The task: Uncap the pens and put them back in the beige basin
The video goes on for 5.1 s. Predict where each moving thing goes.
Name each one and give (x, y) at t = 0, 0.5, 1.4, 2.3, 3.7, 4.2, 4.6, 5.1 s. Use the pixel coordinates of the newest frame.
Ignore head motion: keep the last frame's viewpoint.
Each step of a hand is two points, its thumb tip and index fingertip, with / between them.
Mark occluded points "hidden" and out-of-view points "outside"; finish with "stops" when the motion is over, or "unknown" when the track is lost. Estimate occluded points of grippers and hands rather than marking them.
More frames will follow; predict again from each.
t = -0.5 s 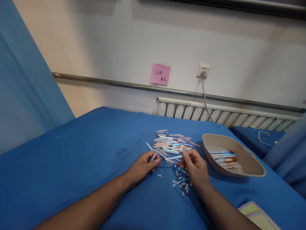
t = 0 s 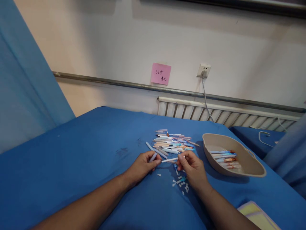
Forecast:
light blue pen barrel: (153, 158) (152, 155) (154, 157) (158, 170) (153, 169) stops
white pen refill: (170, 160) (164, 165) (169, 158) (168, 170) (163, 155) (163, 153) (160, 152) (160, 152)
left hand: (163, 162)/(161, 162) (161, 156)/(160, 159) (160, 157)/(161, 158) (166, 173)/(169, 172) (163, 158)/(162, 158) (162, 158)/(161, 158) stops
right hand: (179, 156)/(179, 160) (169, 167)/(169, 172) (175, 160)/(174, 164) (167, 176)/(165, 158) (177, 172)/(171, 165) (185, 157)/(183, 157) (179, 163)/(176, 162) (178, 166)/(175, 164)

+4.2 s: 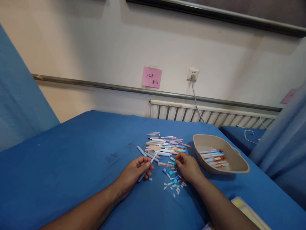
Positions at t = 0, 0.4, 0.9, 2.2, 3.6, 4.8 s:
light blue pen barrel: (143, 174) (143, 174) (143, 174) (142, 172) (150, 169) (154, 176)
white pen refill: (154, 158) (152, 157) (151, 157) (152, 156) (158, 163) hidden
blue patterned pen cap: (174, 160) hidden hidden (174, 154) (167, 161) (161, 172)
left hand: (153, 163)/(153, 163) (152, 161)/(152, 164) (152, 161)/(152, 163) (151, 160)/(151, 163) (156, 169)/(155, 169) (158, 176)/(161, 174)
right hand: (177, 160)/(175, 160) (171, 167)/(168, 166) (170, 170)/(168, 168) (174, 156)/(173, 156) (170, 161)/(169, 161) (164, 171)/(162, 170)

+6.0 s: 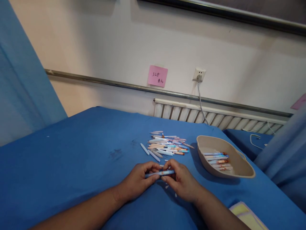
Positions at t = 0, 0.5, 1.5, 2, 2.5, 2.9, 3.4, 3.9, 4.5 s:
light blue pen barrel: (152, 174) (152, 175) (152, 175) (152, 175) (151, 175) (151, 175) (151, 172) (152, 157) (155, 162)
blue patterned pen cap: (167, 172) (166, 173) (167, 175) (167, 175) (167, 174) (166, 174) (167, 171) (159, 151) (161, 158)
left hand: (159, 177)/(163, 172) (160, 177)/(163, 172) (160, 177)/(164, 174) (160, 177)/(164, 173) (160, 178)/(163, 169) (160, 176)/(161, 173) (160, 173)/(161, 170) (154, 156)/(154, 158) (157, 164)/(155, 163)
right hand: (164, 176)/(164, 173) (164, 176)/(165, 177) (164, 175)/(165, 180) (164, 174)/(166, 179) (163, 178)/(164, 179) (164, 177)/(164, 176) (175, 158)/(169, 165) (177, 167)/(176, 168) (173, 178)/(169, 177)

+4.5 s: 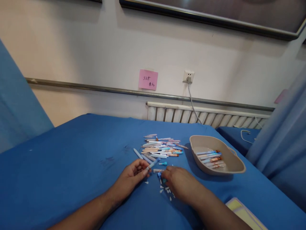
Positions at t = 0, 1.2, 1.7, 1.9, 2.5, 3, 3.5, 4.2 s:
light blue pen barrel: (148, 169) (150, 171) (150, 171) (150, 171) (149, 172) (149, 175) (150, 172) (149, 174)
blue patterned pen cap: (154, 164) (157, 166) (157, 165) (157, 166) (157, 167) (159, 170) (157, 166) (158, 170)
left hand: (151, 170)/(149, 169) (153, 174)/(151, 173) (152, 173)/(151, 173) (152, 174)/(151, 174) (153, 174)/(151, 175) stops
right hand: (168, 183)/(164, 182) (170, 160)/(169, 156) (169, 161)/(168, 156) (169, 160)/(168, 156) (166, 164)/(166, 161) (165, 163)/(171, 170) (172, 158)/(168, 157) (167, 161)/(173, 170)

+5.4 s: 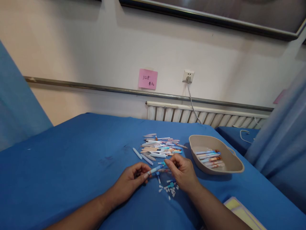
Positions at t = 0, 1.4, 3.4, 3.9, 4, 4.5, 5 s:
light blue pen barrel: (147, 174) (148, 174) (209, 144) (206, 147) (206, 148) hidden hidden
blue patterned pen cap: (156, 169) (157, 169) (216, 143) (212, 147) (212, 147) hidden hidden
teal pen topper: (164, 164) (165, 165) (224, 141) (219, 147) (218, 148) (221, 156) (221, 156)
left hand: (152, 175)/(151, 175) (152, 176)/(152, 175) (209, 146)/(207, 145) unknown

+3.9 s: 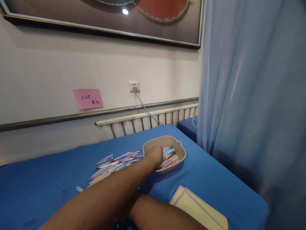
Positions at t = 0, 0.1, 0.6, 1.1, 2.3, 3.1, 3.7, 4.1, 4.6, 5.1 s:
teal pen topper: (174, 148) (174, 149) (175, 157) stops
light blue pen barrel: hidden hidden hidden (74, 204) (95, 215) (95, 219) (94, 223) stops
pale blue pen barrel: (87, 201) (87, 201) (87, 201) (87, 201) (87, 201) (101, 202) (104, 199) (107, 197) (114, 195) (113, 196)

